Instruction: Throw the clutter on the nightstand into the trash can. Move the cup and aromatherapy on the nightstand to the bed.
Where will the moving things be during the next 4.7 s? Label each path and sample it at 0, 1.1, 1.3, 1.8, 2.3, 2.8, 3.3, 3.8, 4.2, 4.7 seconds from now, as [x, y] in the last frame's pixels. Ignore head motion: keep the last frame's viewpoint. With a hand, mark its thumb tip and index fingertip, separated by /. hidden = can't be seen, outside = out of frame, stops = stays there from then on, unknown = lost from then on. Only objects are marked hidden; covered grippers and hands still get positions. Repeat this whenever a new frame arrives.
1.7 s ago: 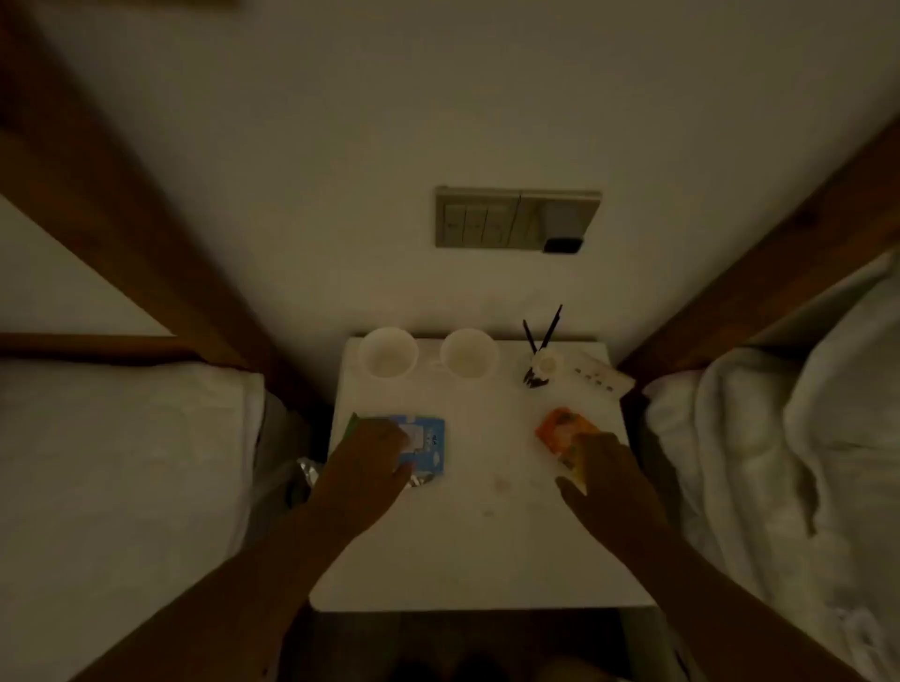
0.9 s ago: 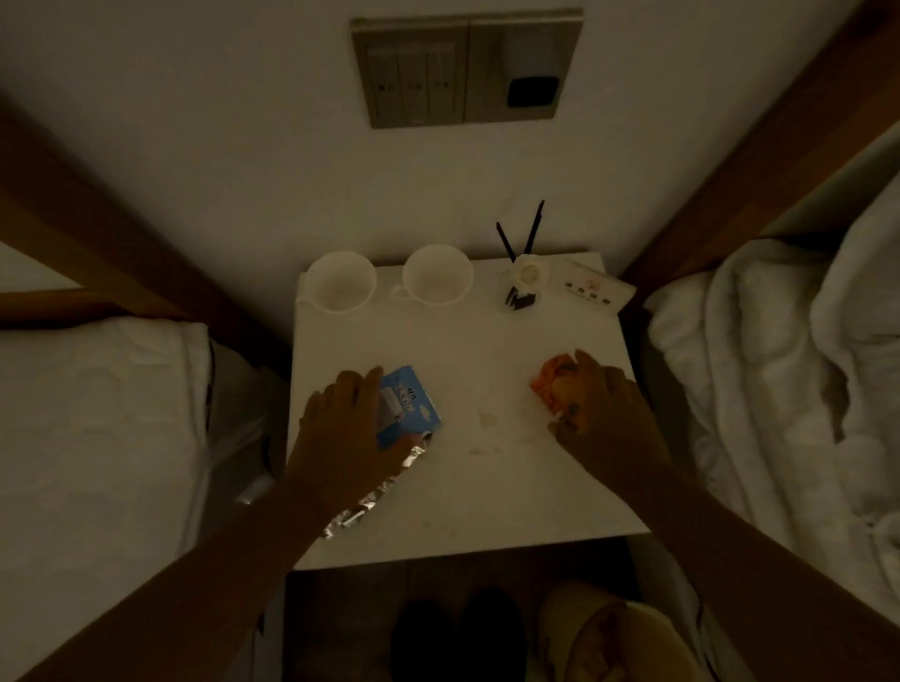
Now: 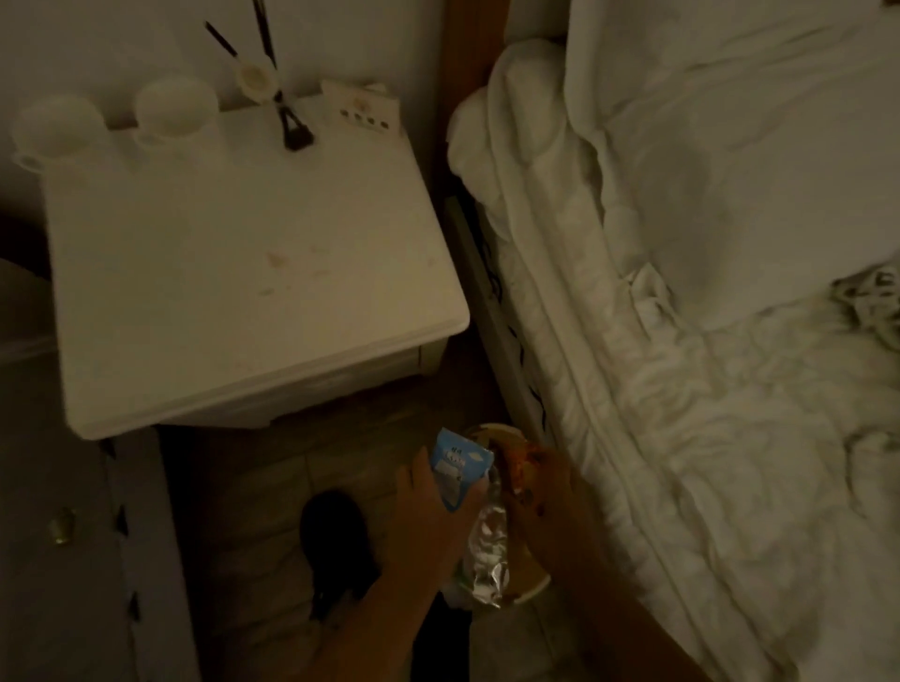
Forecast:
orange snack wrapper: [522, 467] [494, 460] hidden hidden hidden hidden hidden hidden hidden hidden
white cup: [60, 135] [60, 135] [60, 135] [60, 135] [60, 135] [60, 135] [66, 134] outside outside outside
white cup: [177, 114] [177, 114] [177, 114] [177, 114] [177, 114] [177, 114] [167, 114] outside outside outside
left hand: [483, 477]/[434, 448] [453, 456]/[450, 453] [388, 408]/[396, 396] [109, 274]/[102, 234] outside [68, 133]/outside [118, 156]/[30, 98] outside outside outside
right hand: [503, 478]/[537, 447] [506, 475]/[502, 458] [469, 416]/[468, 407] [251, 231]/[262, 225] [121, 169]/[150, 135] [124, 138]/[127, 45] [154, 156]/[139, 43] outside outside outside

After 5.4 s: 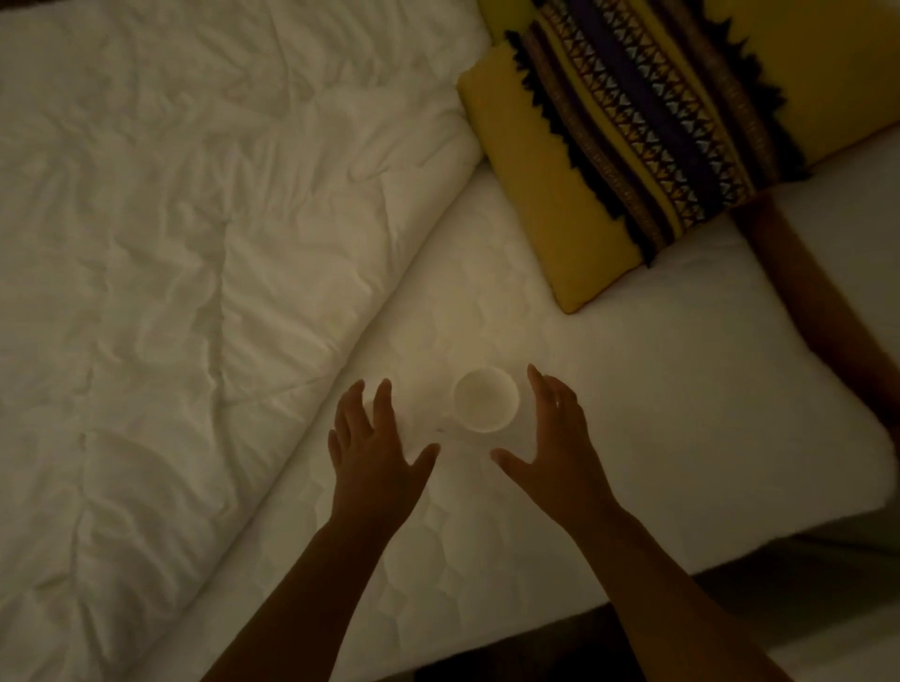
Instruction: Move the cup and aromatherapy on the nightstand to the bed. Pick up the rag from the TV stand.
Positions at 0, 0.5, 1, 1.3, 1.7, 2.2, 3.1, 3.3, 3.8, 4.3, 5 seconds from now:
reed diffuser with white flower: outside outside outside outside outside outside [711, 560] [617, 497] [607, 426] [585, 384] [585, 384]
small white sign card: outside outside outside outside outside outside [811, 616] [697, 524] [660, 400] [643, 371] [673, 365]
left hand: [441, 447]/[383, 381] [761, 545]/[751, 451] outside outside outside outside [726, 587]/[723, 561] [632, 523]/[636, 497] [625, 439]/[628, 400] [601, 396]/[587, 361] [585, 478]/[539, 436]
right hand: [486, 448]/[536, 363] [887, 622]/outside outside outside outside outside [847, 636]/[829, 597] [729, 539]/[706, 513] [688, 403]/[670, 388] [669, 370]/[648, 356] [712, 398]/[708, 369]

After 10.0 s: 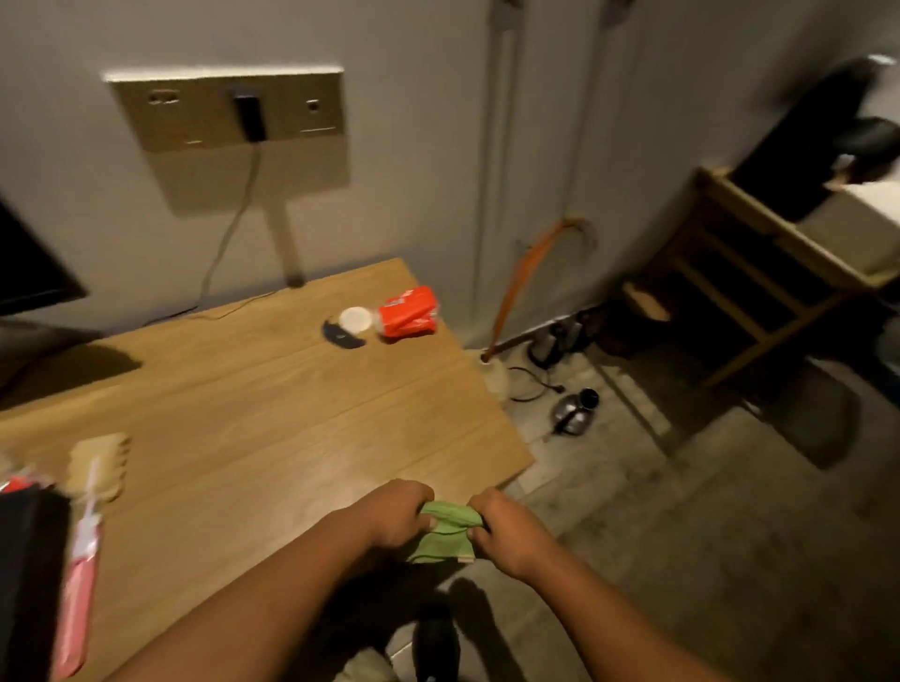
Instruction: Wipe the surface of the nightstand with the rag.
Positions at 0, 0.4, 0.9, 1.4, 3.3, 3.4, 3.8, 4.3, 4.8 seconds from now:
green rag: [446, 532] outside outside hidden hidden hidden hidden hidden hidden
left hand: [436, 520]/[424, 518] outside outside unknown
right hand: [469, 527]/[470, 522] outside unknown

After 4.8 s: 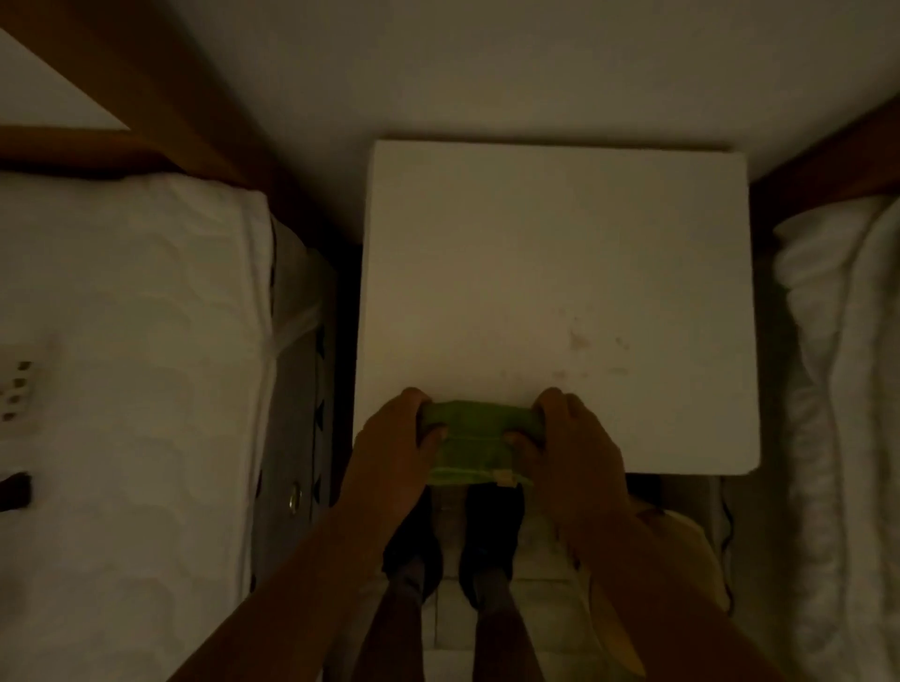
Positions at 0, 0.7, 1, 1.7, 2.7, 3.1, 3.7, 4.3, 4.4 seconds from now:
green rag: [478, 442] [485, 406] [502, 316] [545, 207] [572, 443] [602, 353] [683, 181] [724, 319] [719, 360]
left hand: [443, 422]/[433, 414] [465, 487]/[474, 416] [484, 370]/[498, 310] [556, 265]/[537, 207] [578, 578]/[554, 460] [607, 448]/[602, 345] [661, 244]/[679, 169] [699, 389]/[731, 313] [693, 431]/[724, 353]
right hand: [510, 432]/[534, 419] [486, 474]/[502, 408] [489, 410]/[517, 313] [543, 271]/[563, 198] [589, 502]/[592, 461] [603, 420]/[618, 347] [691, 218]/[703, 168] [709, 384]/[747, 321] [695, 426]/[737, 363]

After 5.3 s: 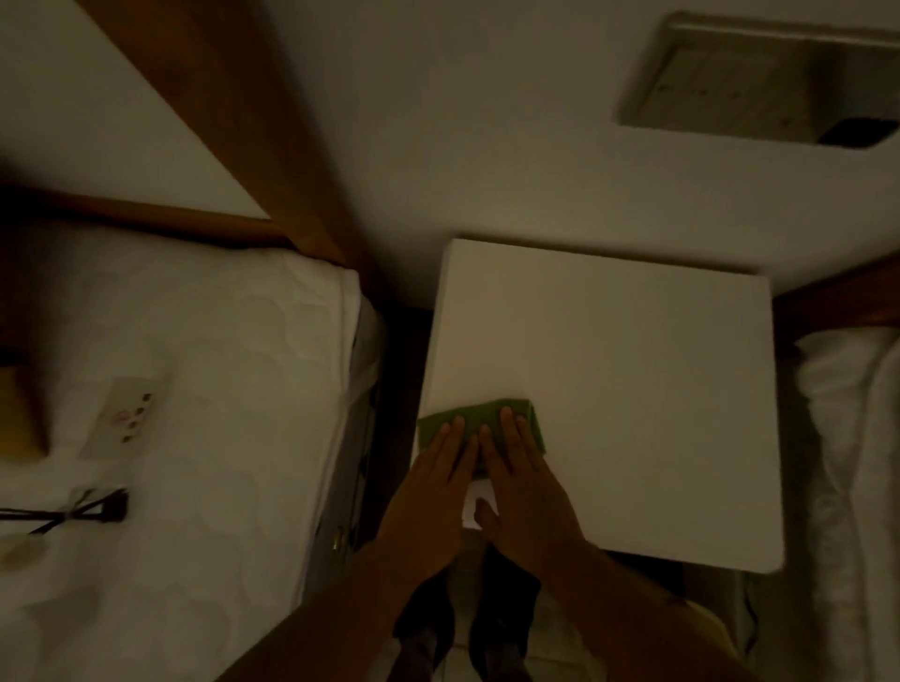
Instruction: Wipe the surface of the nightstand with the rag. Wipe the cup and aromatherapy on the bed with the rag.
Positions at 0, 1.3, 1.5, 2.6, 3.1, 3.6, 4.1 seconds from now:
green rag: [480, 433] [495, 504] [479, 508] outside outside outside outside
left hand: [470, 493]/[472, 434] [485, 547]/[502, 497] [438, 546]/[455, 525] outside outside outside outside
right hand: [472, 492]/[488, 424] [529, 502]/[523, 482] [502, 505]/[491, 456] outside outside outside outside

